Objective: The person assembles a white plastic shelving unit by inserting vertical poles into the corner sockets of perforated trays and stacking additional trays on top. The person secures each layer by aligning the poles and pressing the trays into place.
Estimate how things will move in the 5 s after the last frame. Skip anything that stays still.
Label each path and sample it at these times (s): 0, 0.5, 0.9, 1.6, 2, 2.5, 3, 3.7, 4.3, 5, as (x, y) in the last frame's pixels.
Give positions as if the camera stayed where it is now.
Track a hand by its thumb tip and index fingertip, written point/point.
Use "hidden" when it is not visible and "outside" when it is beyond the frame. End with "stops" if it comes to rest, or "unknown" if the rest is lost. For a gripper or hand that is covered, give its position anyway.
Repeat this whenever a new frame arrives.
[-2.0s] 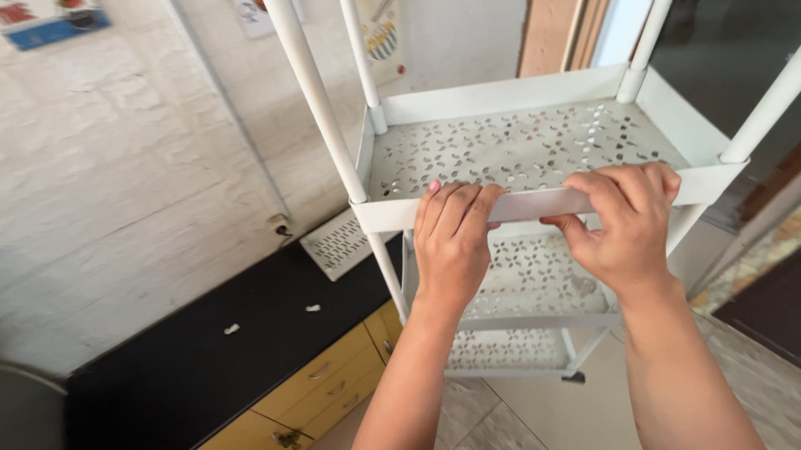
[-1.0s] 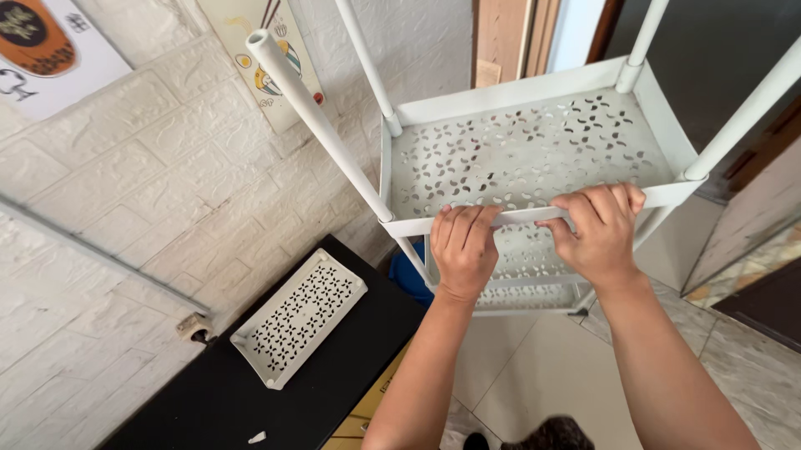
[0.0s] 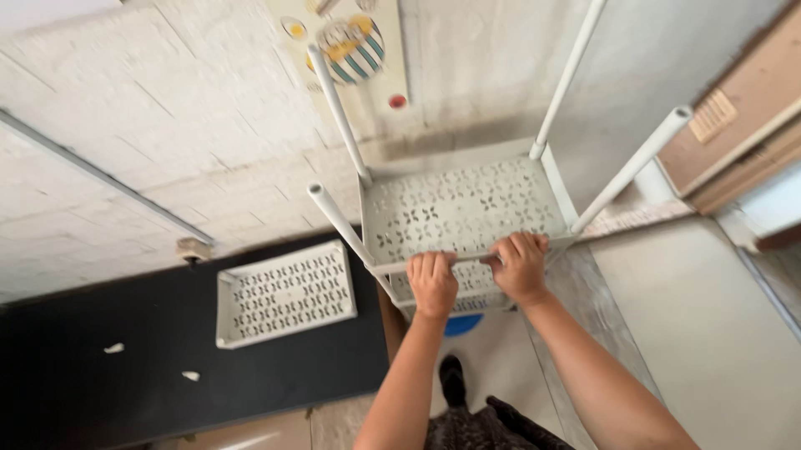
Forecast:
white plastic shelving unit: (463, 225) (441, 202) (440, 209) (450, 208) stops
white perforated tray: (285, 295) (285, 295) (285, 295) (285, 295) (285, 295) (285, 295) (294, 284) (173, 250) (376, 122) (400, 67)
left hand: (445, 257)/(450, 254) (432, 245)/(436, 242) (425, 255)/(429, 242) (418, 275)/(418, 259) (386, 316)/(379, 303) (353, 333)/(344, 323) (285, 330)/(277, 319) (196, 318)/(175, 302) (332, 207)/(336, 197) (332, 214)/(318, 204)
right hand: (483, 254)/(495, 254) (468, 237)/(472, 235) (465, 248)/(463, 232) (440, 265)/(439, 259) (416, 320)/(413, 315) (366, 334)/(354, 326) (334, 307)/(334, 307) (291, 299)/(276, 288) (527, 172)/(505, 171) (396, 149)/(379, 144)

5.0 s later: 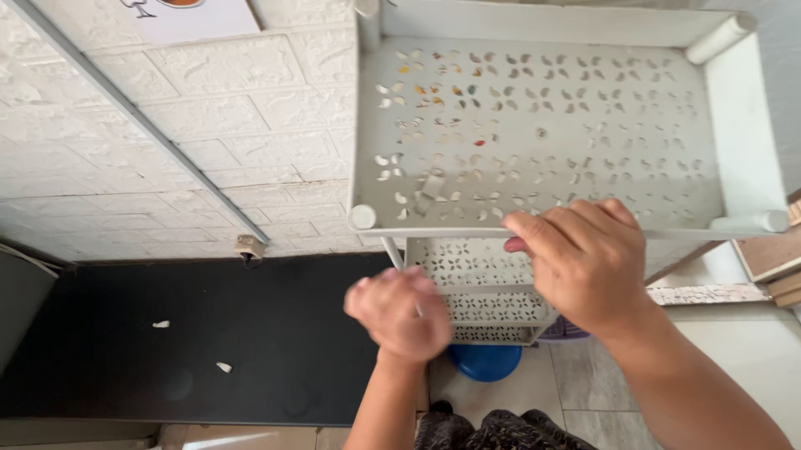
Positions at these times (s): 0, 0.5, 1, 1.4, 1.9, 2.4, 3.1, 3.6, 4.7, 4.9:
white plastic shelving unit: (482, 285) (480, 283) (475, 284) (485, 284) (495, 284) (477, 292) (469, 309) (467, 310) (468, 302) (468, 302)
white perforated tray: (544, 131) (546, 155) (546, 165) (553, 166) (588, 201) (540, 191) (529, 182) (539, 181) (567, 192) (574, 200)
left hand: (433, 272)/(427, 262) (421, 243)/(422, 238) (427, 247)/(430, 237) (432, 247)/(433, 238) (434, 249)/(438, 243) (429, 249)/(433, 239) (424, 250)/(430, 243) (429, 252)/(425, 233) (595, 291)/(617, 248) (659, 300)/(699, 258)
right hand: (527, 226)/(512, 218) (547, 228)/(525, 215) (561, 233)/(539, 220) (565, 234)/(544, 223) (508, 233)/(507, 190) (442, 245)/(443, 208) (427, 248)/(404, 203) (429, 248)/(401, 205) (714, 300)/(736, 287) (699, 295)/(723, 273)

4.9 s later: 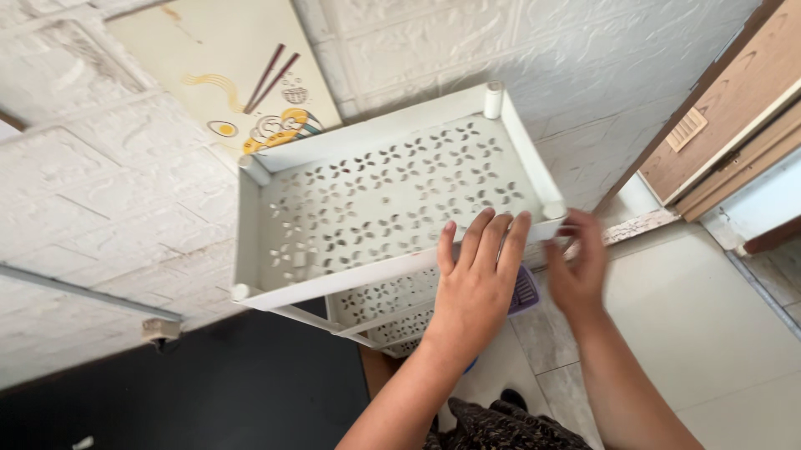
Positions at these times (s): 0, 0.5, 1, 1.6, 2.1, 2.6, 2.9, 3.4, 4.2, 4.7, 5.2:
white plastic shelving unit: (388, 306) (418, 294) (420, 297) (416, 296) (417, 292) (412, 297) (449, 289) (457, 310) (498, 343) (507, 361) (478, 360)
white perforated tray: (388, 200) (415, 187) (417, 188) (415, 186) (405, 191) (403, 195) (404, 195) (422, 211) (477, 226) (475, 227) (458, 226)
left hand: (504, 258)/(516, 214) (530, 231)/(544, 203) (531, 229)/(541, 199) (532, 237)/(548, 199) (534, 245)/(545, 219) (530, 247)/(534, 219) (421, 266)/(364, 262) (429, 266)/(337, 277) (486, 319)/(410, 283) (445, 329)/(402, 270) (378, 320)/(339, 266)
right hand: (551, 239)/(560, 215) (538, 229)/(525, 215) (542, 234)/(525, 221) (571, 196)/(519, 193) (553, 204)/(513, 191) (565, 198)/(513, 208) (564, 193)/(516, 217) (563, 254)/(541, 272) (532, 343)/(506, 310) (633, 268)/(602, 250) (581, 324)/(542, 294)

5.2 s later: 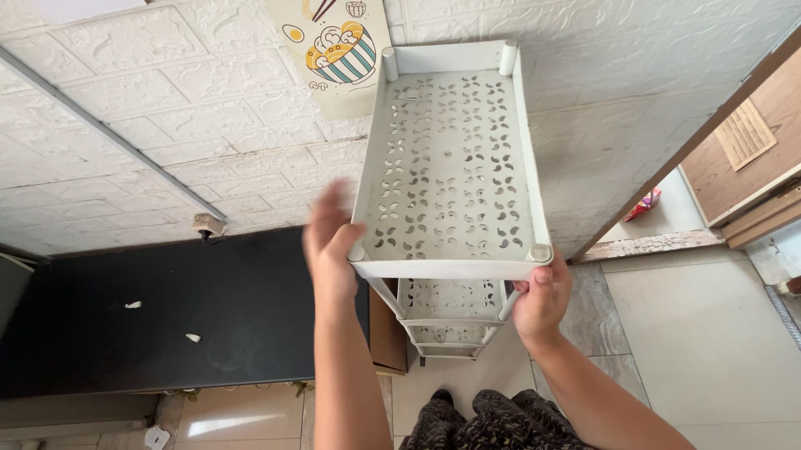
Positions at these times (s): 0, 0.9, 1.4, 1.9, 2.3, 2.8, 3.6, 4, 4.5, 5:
white plastic shelving unit: (451, 306) (420, 304) (411, 306) (412, 305) (427, 311) (449, 273) (440, 249) (421, 259) (389, 248) (406, 234)
white perforated tray: (448, 162) (433, 163) (433, 168) (431, 167) (422, 161) (446, 145) (435, 129) (403, 135) (381, 141) (395, 128)
left hand: (356, 227)/(335, 178) (490, 276)/(514, 231) (490, 283)/(496, 235) (487, 281)/(490, 261) (406, 277)/(415, 276) (344, 241)/(352, 203) (376, 204)/(392, 175) (422, 206)/(442, 155) (507, 189)/(525, 149) (515, 177)/(537, 125)
right hand: (545, 277)/(521, 252) (523, 286)/(513, 250) (533, 272)/(510, 251) (534, 263)/(507, 243) (490, 196)/(487, 177) (456, 199)/(454, 191) (553, 185)/(594, 169) (541, 186)/(548, 172) (533, 201)/(531, 195) (527, 193)/(525, 187)

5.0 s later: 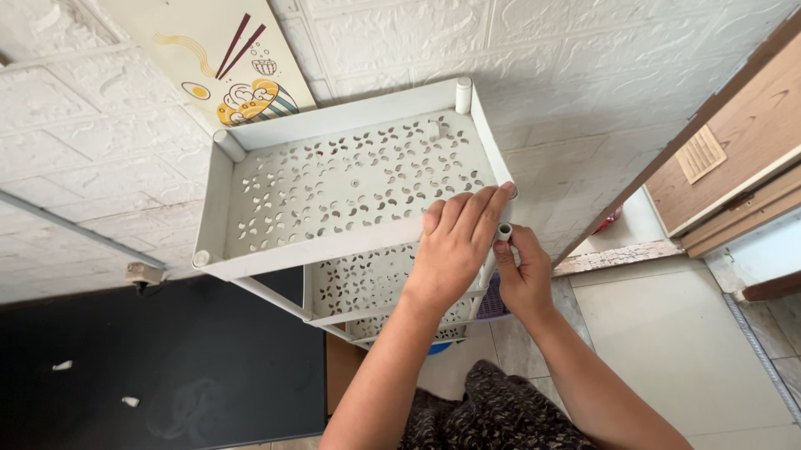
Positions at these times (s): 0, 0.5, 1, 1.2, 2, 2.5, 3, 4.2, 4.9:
white plastic shelving unit: (376, 288) (378, 291) (371, 287) (367, 284) (367, 284) (377, 289) (366, 288) (362, 295) (332, 318)
white perforated tray: (357, 183) (361, 185) (359, 184) (360, 184) (362, 187) (362, 183) (354, 193) (354, 186) (295, 211)
left hand: (484, 230)/(502, 182) (488, 232)/(499, 187) (484, 231)/(500, 190) (485, 233)/(489, 191) (489, 248)/(494, 204) (514, 209)/(511, 176) (501, 228)/(510, 193) (273, 288)/(255, 273) (277, 276)/(264, 264)
right hand: (497, 241)/(495, 232) (492, 237)/(493, 235) (494, 237)/(498, 223) (503, 240)/(516, 200) (522, 229)/(514, 205) (500, 247)/(501, 214) (514, 243)/(526, 212) (475, 232)/(465, 215) (253, 273)/(237, 246)

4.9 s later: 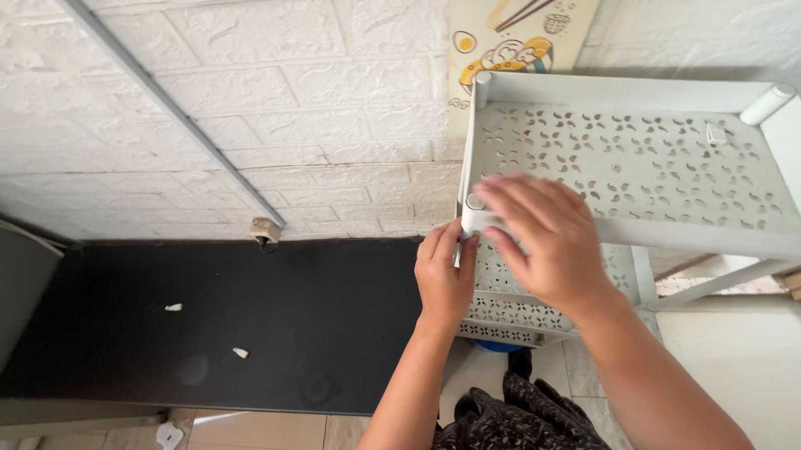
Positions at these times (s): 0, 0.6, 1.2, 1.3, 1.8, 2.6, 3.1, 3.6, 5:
white plastic shelving unit: (532, 294) (549, 289) (536, 296) (507, 272) stops
white perforated tray: (619, 165) (609, 151) (611, 163) stops
small white plastic hook: (240, 352) (240, 352) (240, 352) (240, 352) (240, 352) (240, 352) (244, 346) (249, 339) (493, 290)
left hand: (471, 237)/(462, 221) (465, 247)/(462, 226) (464, 252)/(445, 226) (459, 258)/(434, 230) (403, 343)/(386, 319) (241, 378)/(223, 369) (233, 383)/(223, 372) (240, 359)/(235, 344) (444, 291)/(431, 266)
right hand: (493, 228)/(489, 195) (468, 223)/(465, 209) (495, 246)/(488, 236) (501, 266)/(492, 262) (415, 363)/(408, 364) (242, 362)/(237, 363) (231, 336)/(214, 325) (244, 343)/(240, 340) (497, 291)/(505, 278)

